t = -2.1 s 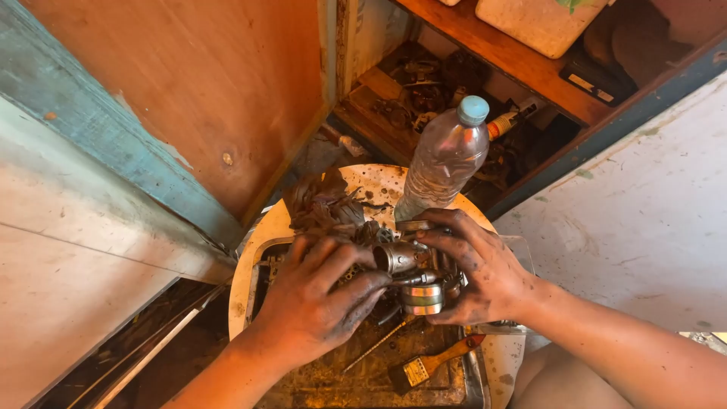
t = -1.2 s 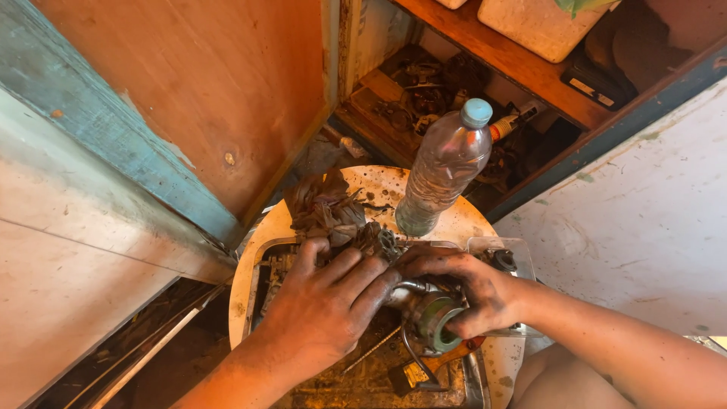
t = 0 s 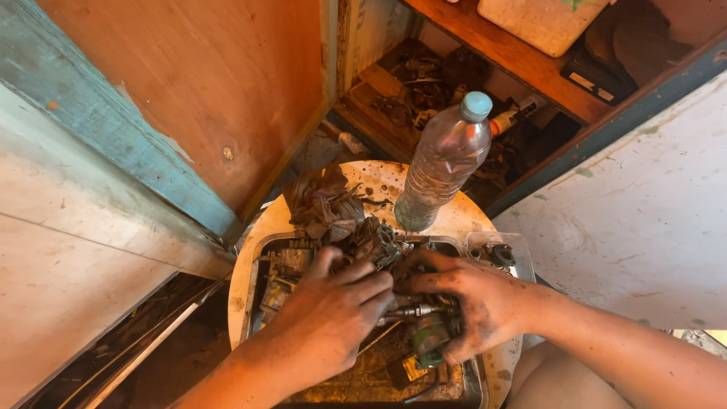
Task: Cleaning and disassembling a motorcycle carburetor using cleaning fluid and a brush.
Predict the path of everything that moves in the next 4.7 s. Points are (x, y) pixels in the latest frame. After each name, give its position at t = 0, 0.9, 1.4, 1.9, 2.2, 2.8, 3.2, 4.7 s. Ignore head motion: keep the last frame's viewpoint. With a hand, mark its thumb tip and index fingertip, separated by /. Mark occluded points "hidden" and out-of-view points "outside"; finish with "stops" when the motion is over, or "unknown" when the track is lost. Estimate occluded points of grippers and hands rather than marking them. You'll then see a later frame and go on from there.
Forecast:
carburetor with green-ringed intake and hose: (420, 315) (414, 310) (411, 304) (414, 302) (416, 288) (413, 301) (416, 310) (442, 315)
left hand: (355, 357)/(388, 296) (388, 324)/(388, 292) (347, 312)/(376, 278) (391, 311)/(382, 285) (411, 326)/(404, 282) (394, 326)/(388, 288) (366, 330)/(398, 298) (365, 339)/(403, 297)
right hand: (435, 366)/(392, 300) (423, 354)/(397, 282) (422, 351)/(392, 278) (425, 355)/(397, 269) (420, 339)/(404, 251) (416, 352)/(393, 266) (424, 368)/(403, 271) (478, 339)/(421, 289)

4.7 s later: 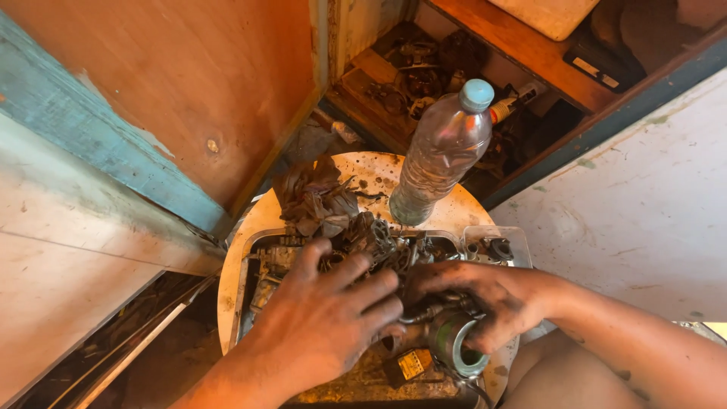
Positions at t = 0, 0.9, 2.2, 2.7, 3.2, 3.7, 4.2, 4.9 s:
carburetor with green-ringed intake and hose: (441, 320) (423, 289) (410, 273) (411, 272) (427, 277) (424, 294) (428, 309) (418, 286)
left hand: (359, 343)/(399, 299) (394, 289)/(373, 310) (383, 289)/(366, 290) (367, 287)/(373, 275) (373, 286)/(403, 255) (357, 315)/(392, 274) (350, 318)/(397, 291) (382, 291)/(377, 285)
right hand: (480, 348)/(418, 292) (432, 345)/(403, 253) (420, 324)/(400, 235) (423, 325)/(408, 239) (438, 334)/(412, 244) (438, 343)/(399, 271) (452, 350)/(402, 290) (429, 335)/(397, 255)

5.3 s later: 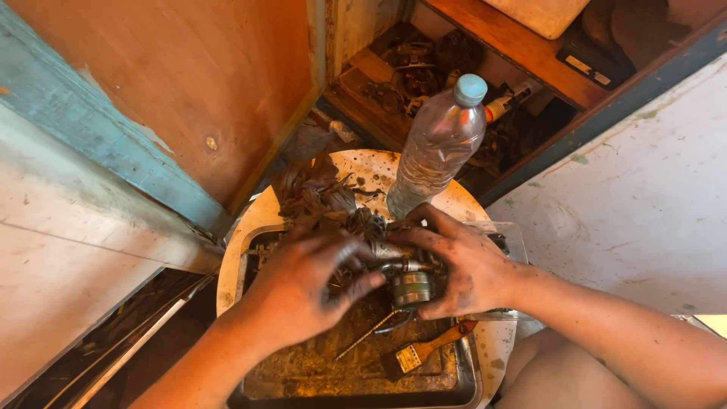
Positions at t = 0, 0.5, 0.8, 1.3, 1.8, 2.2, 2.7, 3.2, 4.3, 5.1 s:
carburetor with green-ringed intake and hose: (407, 270) (406, 267) (410, 263) (390, 267) (354, 274) (339, 294) (310, 313) (314, 317) (339, 302) (340, 283)
clear plastic bottle with blue cap: (438, 148) (438, 148) (438, 148) (438, 148) (438, 148) (431, 149) (535, 164) (533, 210) (486, 201) (510, 184)
left hand: (381, 280)/(369, 267) (354, 282)/(361, 237) (369, 264)/(359, 198) (353, 239)/(380, 230) (312, 233)/(325, 223) (307, 241)/(352, 258) (279, 356)/(295, 243) (304, 294)/(302, 251) (307, 270)/(339, 282) (320, 247)/(319, 239)
right hand: (413, 315)/(389, 237) (424, 319)/(397, 234) (450, 240)/(425, 263) (418, 237)/(381, 249) (472, 181)/(495, 160) (414, 185)/(443, 117) (503, 179)/(513, 132) (537, 269)/(447, 236) (472, 249)/(473, 157) (491, 235)/(449, 197)

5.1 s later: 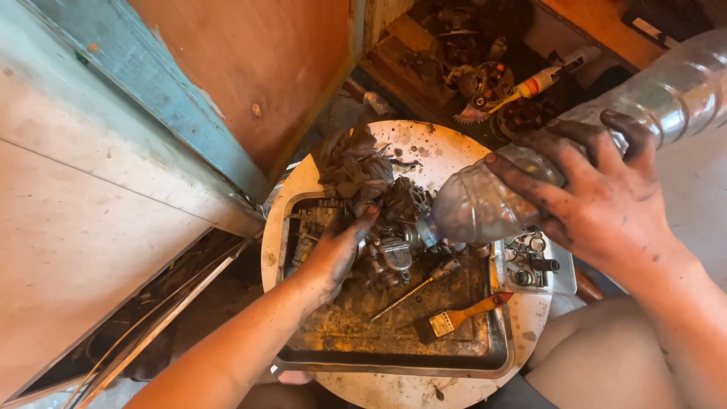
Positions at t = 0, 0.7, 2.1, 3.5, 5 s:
carburetor with green-ringed intake and hose: (389, 248) (389, 252) (402, 247) (404, 251) (386, 278)
clear plastic bottle with blue cap: (574, 153) (558, 152) (570, 155) (516, 117) (516, 115)
grimy grey metal carburetor: (469, 237) (469, 237) (469, 237) (469, 237) (446, 229)
left hand: (374, 211)/(366, 206) (389, 234)/(375, 216) (400, 297)/(391, 260) (402, 291)/(393, 276) (401, 313)/(378, 261)
right hand: (545, 207)/(507, 166) (538, 188)/(486, 160) (557, 194)/(542, 131) (473, 173)/(505, 120) (451, 252)/(445, 208)

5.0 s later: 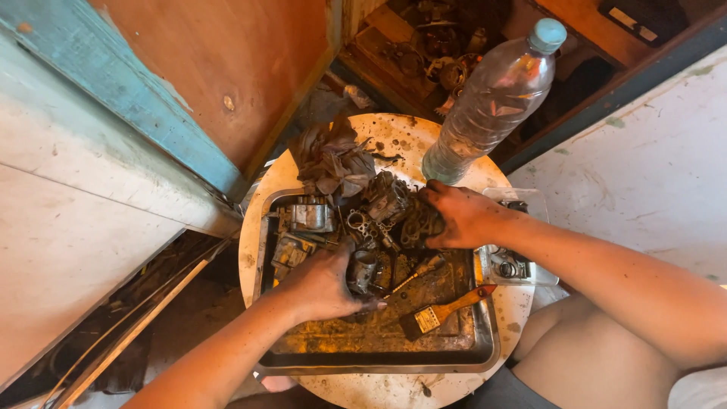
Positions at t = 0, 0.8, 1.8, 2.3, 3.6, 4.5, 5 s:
carburetor with green-ringed intake and hose: (366, 275) (366, 279) (360, 282) (360, 286) (348, 296) stops
grimy grey metal carburetor: (425, 222) (456, 215) (423, 250) (421, 257) (362, 244) (369, 243) (377, 233)
left hand: (381, 310)/(357, 257) (359, 307)/(349, 248) (357, 321)/(358, 259) (350, 327)/(355, 253) (351, 319)/(341, 284) (367, 312)/(346, 280) (363, 319)/(351, 273)
right hand: (432, 245)/(425, 201) (462, 173)/(455, 189) (430, 277)/(401, 230) (443, 279)/(410, 239) (361, 271)/(364, 234) (360, 262)/(371, 231) (369, 232)/(379, 211)

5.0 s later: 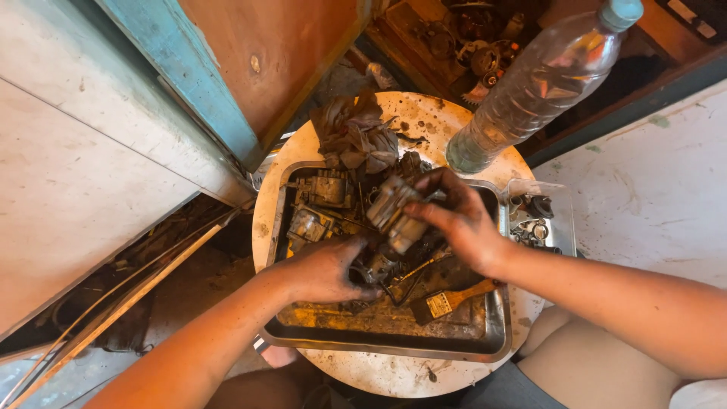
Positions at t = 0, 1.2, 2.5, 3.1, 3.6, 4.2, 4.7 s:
carburetor with green-ringed intake and hose: (373, 270) (374, 272) (418, 110) (412, 128) (413, 118) (428, 126) (428, 126)
grimy grey metal carburetor: (403, 214) (437, 227) (449, 225) stops
left hand: (385, 299)/(372, 252) (364, 312)/(372, 254) (432, 95)/(411, 97) (409, 112)/(392, 99) (397, 95)/(390, 78) (384, 302)/(379, 286) (396, 296)/(398, 279)
right hand: (399, 210)/(409, 191) (449, 251)/(439, 203) (510, 332)/(474, 263) (527, 229)/(511, 201) (523, 249)/(505, 226) (516, 254)/(506, 242) (528, 240)/(515, 230)

